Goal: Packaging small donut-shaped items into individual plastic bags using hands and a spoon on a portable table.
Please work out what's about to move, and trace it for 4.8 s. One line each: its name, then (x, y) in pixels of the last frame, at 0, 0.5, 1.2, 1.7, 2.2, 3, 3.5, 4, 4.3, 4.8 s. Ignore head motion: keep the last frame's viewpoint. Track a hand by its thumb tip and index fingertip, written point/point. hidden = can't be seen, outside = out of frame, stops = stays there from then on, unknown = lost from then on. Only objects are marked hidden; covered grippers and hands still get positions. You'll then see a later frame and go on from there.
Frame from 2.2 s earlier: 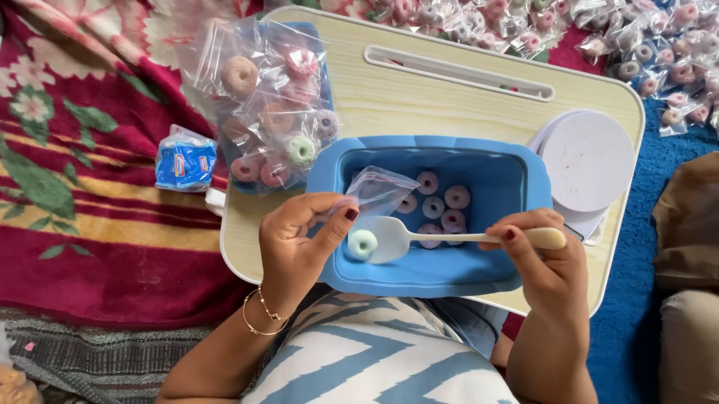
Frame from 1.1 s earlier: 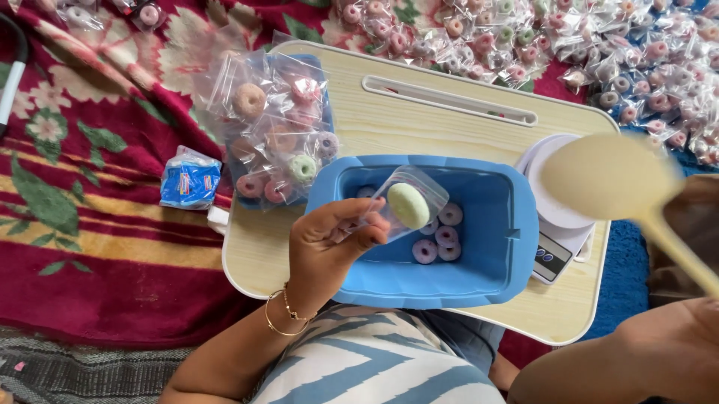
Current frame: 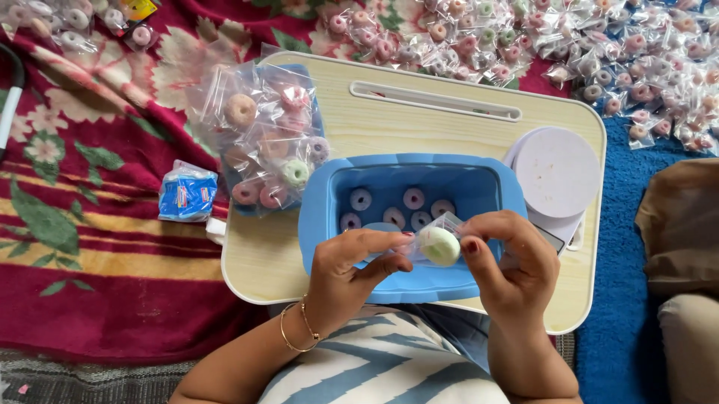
pale green mini donut: (439, 245) (402, 269) (287, 263) (276, 298) (267, 258) (198, 244) (387, 244) (433, 276) (415, 256) hidden
small clear zip bag: (436, 240) (426, 256) (287, 255) (277, 292) (269, 251) (174, 223) (412, 220) (455, 282) (428, 248) (416, 223)
light wood portable table: (416, 191) (416, 191) (430, 198) (415, 210) (409, 204) (419, 191) stops
left hand: (409, 268)/(408, 240) (396, 257)/(405, 249) (274, 262)/(282, 252) (267, 293)/(276, 287) (256, 252)/(264, 247) (170, 243)/(183, 234) (384, 230)/(393, 221) (409, 282)/(414, 251) (404, 264)/(404, 256) (399, 258)/(404, 235)
right hand: (466, 245)/(467, 233) (472, 254)/(473, 244) (590, 273)/(618, 274) (574, 270)/(610, 261) (565, 278)/(608, 269) (585, 263)/(609, 256) (453, 238)/(480, 184) (468, 290)/(500, 235) (457, 273)/(497, 238) (413, 249)/(418, 235)

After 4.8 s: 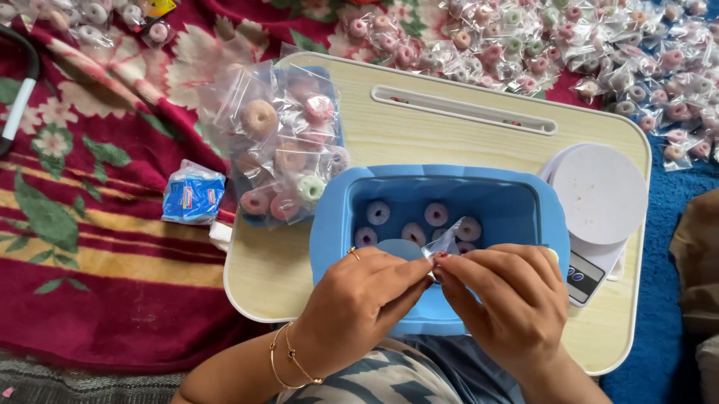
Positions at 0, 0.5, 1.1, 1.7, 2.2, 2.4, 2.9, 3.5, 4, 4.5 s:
pale green mini donut: hidden hidden hidden hidden hidden hidden (425, 276) (410, 280) (426, 276) (419, 262)
small clear zip bag: (443, 247) (455, 265) (451, 255) (445, 270) (450, 276) (455, 270) (431, 259) (427, 268) (435, 266) (425, 242)
left hand: (424, 287)/(430, 261) (442, 285)/(447, 272) (437, 278)/(439, 263) (431, 288)/(439, 270) (430, 287)/(437, 273) (422, 283)/(431, 269) (392, 256)/(397, 231) (410, 261)/(415, 245) (418, 276)/(422, 257) (387, 247)/(393, 231)
right hand: (437, 274)/(444, 260) (452, 272)/(457, 262) (438, 271)/(450, 256) (442, 273)/(450, 263) (453, 269)/(460, 257) (461, 265)/(473, 253) (582, 232)/(566, 227) (447, 240)/(450, 231) (443, 251)/(453, 246) unknown

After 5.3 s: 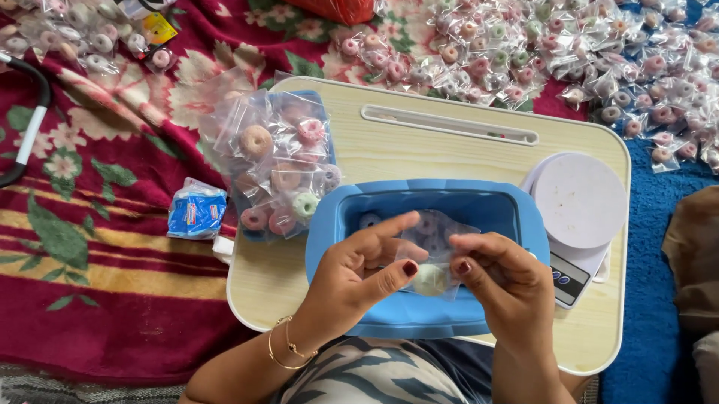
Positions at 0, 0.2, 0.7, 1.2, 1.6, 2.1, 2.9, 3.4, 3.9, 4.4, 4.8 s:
pale green mini donut: (429, 279) (426, 280) (423, 280) (418, 284) (422, 277) (360, 217) (282, 142) stops
small clear zip bag: (434, 258) (430, 266) (426, 274) (427, 278) (426, 274) (420, 286) (280, 139) stops
left hand: (408, 272)/(412, 223) (404, 258)/(423, 243) (393, 251)/(422, 242) (396, 269)/(421, 253) (419, 297)/(416, 266) (410, 297)/(412, 280) (240, 134)/(197, 95) outside/(420, 383) unknown
right hand: (458, 266)/(458, 241) (465, 266)/(467, 240) (463, 277)/(463, 275) (477, 295)/(476, 249) (432, 291)/(454, 247) (438, 292)/(440, 282) (621, 292)/(609, 269) (683, 318)/(677, 297) (580, 308)/(588, 296) (533, 293)/(561, 265) (559, 303)/(575, 282)

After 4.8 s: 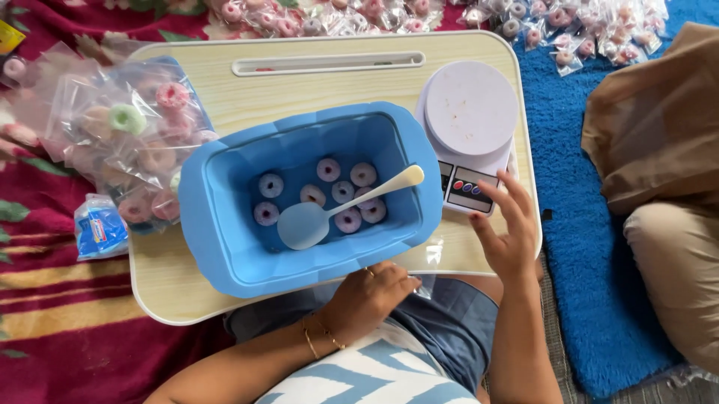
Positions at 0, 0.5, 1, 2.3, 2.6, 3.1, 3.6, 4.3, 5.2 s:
cream plastic spoon: (348, 204) (348, 204) (348, 204) (348, 204) (348, 204) (355, 194) (377, 196) (322, 234) (349, 232)
small clear zip bag: (422, 281) (421, 277) (317, 200) (311, 200) (300, 191) (269, 172) (275, 178) stops
left hand: (408, 291)/(418, 281) (413, 311)/(410, 270) (285, 214)/(279, 211) (289, 220)/(284, 194) (261, 201)/(253, 197) (248, 204)/(231, 196) stops
right hand: (467, 216)/(478, 193) (455, 269)/(514, 202) (354, 211)/(365, 164) (313, 226)/(312, 213) (340, 208)/(339, 189) (393, 200)/(395, 168) (365, 226)/(373, 217) (330, 237)/(333, 242) (363, 247)/(365, 244)

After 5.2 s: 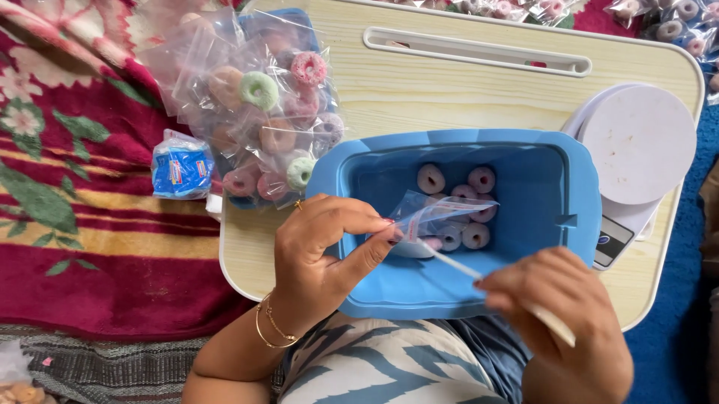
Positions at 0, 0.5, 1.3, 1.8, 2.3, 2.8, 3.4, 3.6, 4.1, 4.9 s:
cream plastic spoon: (472, 273) (510, 261) (470, 238) (493, 259) (586, 242) (679, 225) (568, 250) stops
small clear zip bag: (436, 214) (438, 216) (441, 213) (440, 212) (464, 203) (467, 193) (494, 215) (482, 216) (483, 245) (466, 225)
peach mini donut: hidden hidden hidden (386, 267) (418, 244) (468, 208) (494, 231) (485, 229) (485, 266) hidden
left hand: (397, 239)/(384, 229) (399, 242)/(386, 232) (399, 243)/(386, 232) (399, 244)/(386, 236) (424, 247)/(417, 232) (423, 239)/(419, 216) (448, 268)/(449, 237) (441, 254)/(447, 223) (453, 279)/(460, 229) (442, 254)/(443, 235)
right hand: (497, 303)/(495, 297) (541, 306)/(528, 272) (486, 239)/(494, 243) (534, 258)/(536, 255) unknown

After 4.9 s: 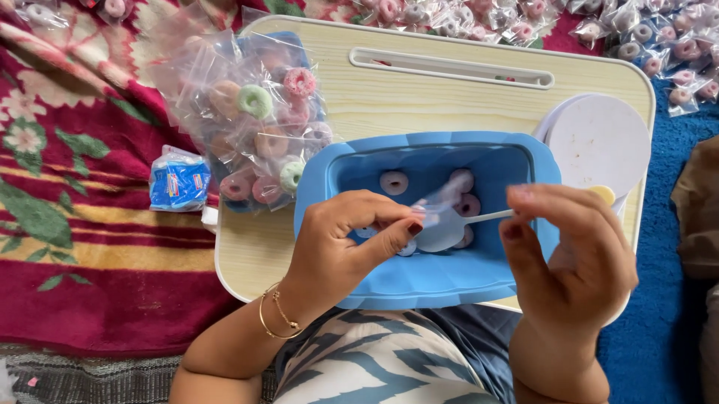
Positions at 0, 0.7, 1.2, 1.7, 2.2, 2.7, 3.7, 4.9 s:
small clear zip bag: (436, 210) (437, 209) (427, 235) (427, 234) (431, 240) (455, 240) (448, 257) (438, 271)
peach mini donut: hidden hidden hidden (416, 255) (424, 262) (438, 265) (447, 271) (433, 277)
left hand: (416, 236)/(417, 220) (420, 240)/(424, 220) (415, 247)/(419, 233) (383, 228)/(391, 217) (393, 238)/(404, 221) (413, 246)/(425, 231) (413, 241)/(445, 227) (397, 246)/(437, 233)
right hand: (505, 219)/(524, 199) (432, 228)/(433, 213) (431, 228)/(436, 221) outside (570, 285)/(581, 241) (484, 275)/(511, 227) (487, 253)/(493, 243) (512, 289)/(496, 263)

